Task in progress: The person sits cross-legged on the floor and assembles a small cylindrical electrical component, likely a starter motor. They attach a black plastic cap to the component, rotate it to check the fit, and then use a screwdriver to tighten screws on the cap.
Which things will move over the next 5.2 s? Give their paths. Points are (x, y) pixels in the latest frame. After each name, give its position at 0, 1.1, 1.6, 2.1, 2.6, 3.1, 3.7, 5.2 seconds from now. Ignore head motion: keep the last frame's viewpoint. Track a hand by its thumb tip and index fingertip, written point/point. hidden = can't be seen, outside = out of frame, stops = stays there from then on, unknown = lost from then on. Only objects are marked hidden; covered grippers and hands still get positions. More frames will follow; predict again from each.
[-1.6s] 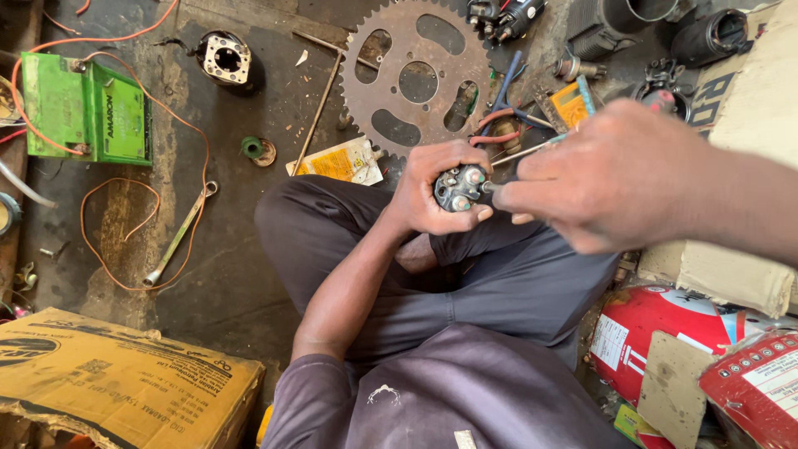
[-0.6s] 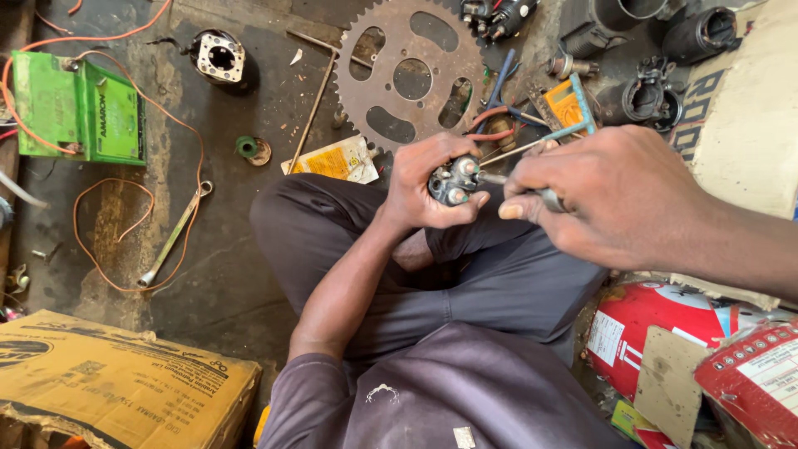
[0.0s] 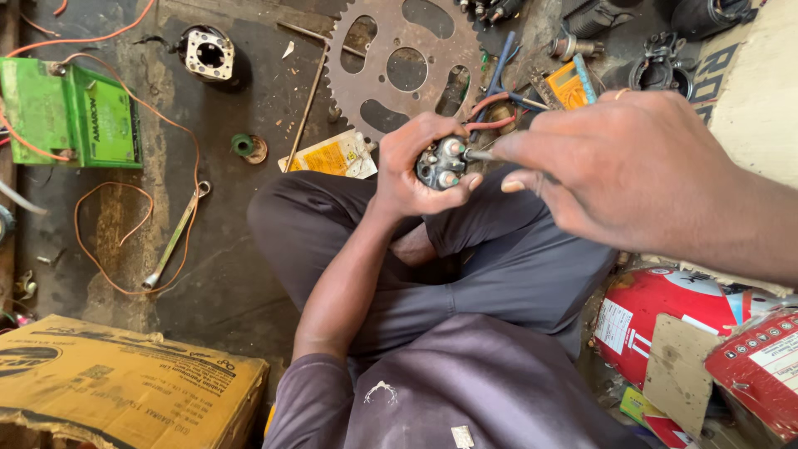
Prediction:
cylindrical starter solenoid with black cap: (443, 163) (427, 171) (367, 137) (402, 147) (418, 155) (418, 164) (427, 155) (429, 158)
ratchet wrench with extension bar and red-black handle: (493, 156) (505, 296) (495, 304) (504, 283) stops
small steel socket: (474, 155) (456, 165) (384, 127) (428, 139) (442, 140) (442, 149) (448, 141) (445, 139)
small metal screw: hidden hidden hidden hidden hidden (509, 47) (423, 173) (418, 174)
left hand: (473, 176)/(459, 131) (462, 195)/(453, 143) (392, 160)/(383, 105) (437, 178)/(423, 116) (464, 187)/(436, 124) (461, 184)/(433, 131) (451, 164)/(432, 119) (460, 170)/(431, 122)
right hand: (524, 189)/(510, 155) (495, 290)/(522, 282) (487, 292)/(496, 281) (512, 58)/(510, 44) (483, 75)/(499, 56) (508, 49)/(511, 34) (430, 176)/(425, 171) (413, 206)/(432, 182)

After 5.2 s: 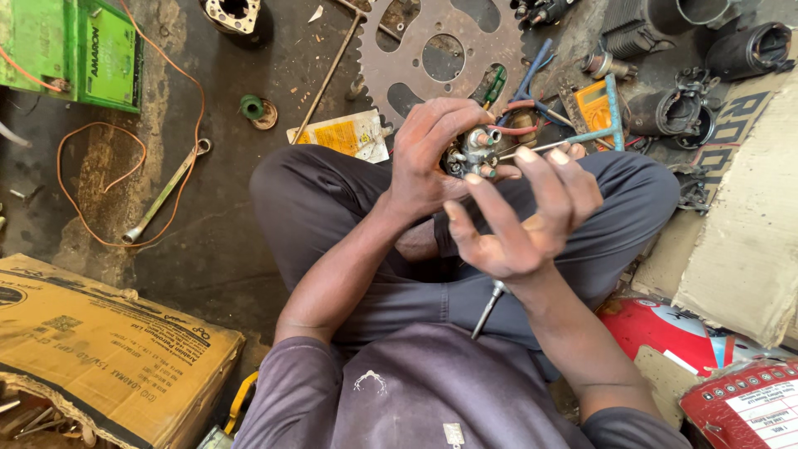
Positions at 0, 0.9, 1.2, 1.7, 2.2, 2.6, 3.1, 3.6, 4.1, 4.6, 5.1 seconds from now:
cylindrical starter solenoid with black cap: (473, 153) (452, 139) (446, 133) (456, 147) (456, 145) (471, 166) (475, 172) (475, 172) (465, 165) (472, 162) (474, 162)
ratchet wrench with extension bar and red-black handle: (497, 292) (497, 292) (501, 293) (508, 267) (567, 219) (572, 193) (545, 193) (540, 215) (523, 248) (503, 224) (516, 223)
small steel socket: (494, 136) (473, 121) (467, 115) (479, 133) (480, 128) (495, 155) (502, 163) (499, 167) (479, 212) (465, 187) (464, 183)
small metal screw: (458, 168) (439, 155) (434, 149) (439, 160) (440, 157) (453, 176) (456, 180) (457, 183) (449, 175) hidden hidden
left hand: (502, 171)/(484, 117) (502, 160)/(467, 108) (500, 155)/(464, 104) (504, 174)/(475, 112) (504, 168)/(474, 112) (502, 184)/(491, 127) (496, 190)/(494, 137) (495, 190)/(490, 139) (496, 182)/(480, 135) (500, 178)/(480, 127) (506, 184)/(484, 126)
right hand: (450, 201)/(475, 178) (536, 175)/(536, 155) (503, 300)/(487, 269) (504, 276)/(509, 262) (570, 220)/(565, 197) (531, 177)/(541, 155) (504, 168)/(505, 150) (508, 176)/(509, 158) (497, 211)/(495, 194) (472, 193)/(467, 168) (480, 192)/(469, 167)

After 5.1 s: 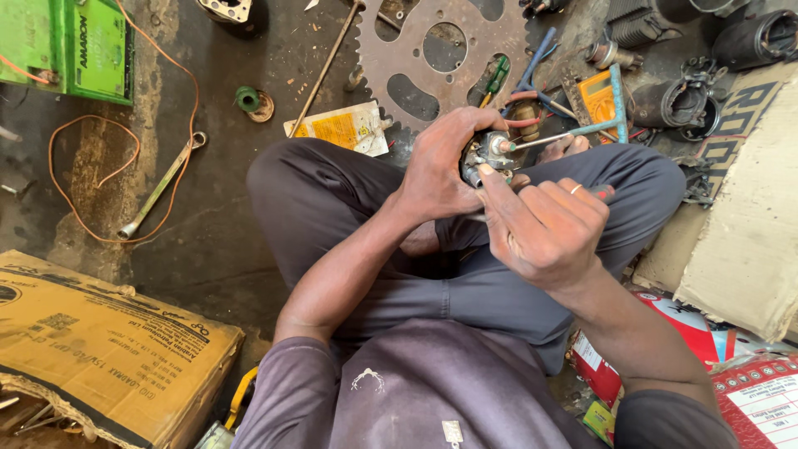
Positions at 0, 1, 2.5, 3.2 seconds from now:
ratchet wrench with extension bar and red-black handle: (530, 222) (531, 220) (671, 139) (585, 186)
small steel socket: (480, 181) (487, 178) (502, 183) (494, 175)
left hand: (521, 181)/(501, 122) (521, 182)/(501, 128) (528, 201)/(511, 140) (509, 178)/(501, 125)
right hand: (496, 191)/(486, 165) (495, 190)/(496, 181) (536, 205)/(530, 182) (582, 230)/(549, 171)

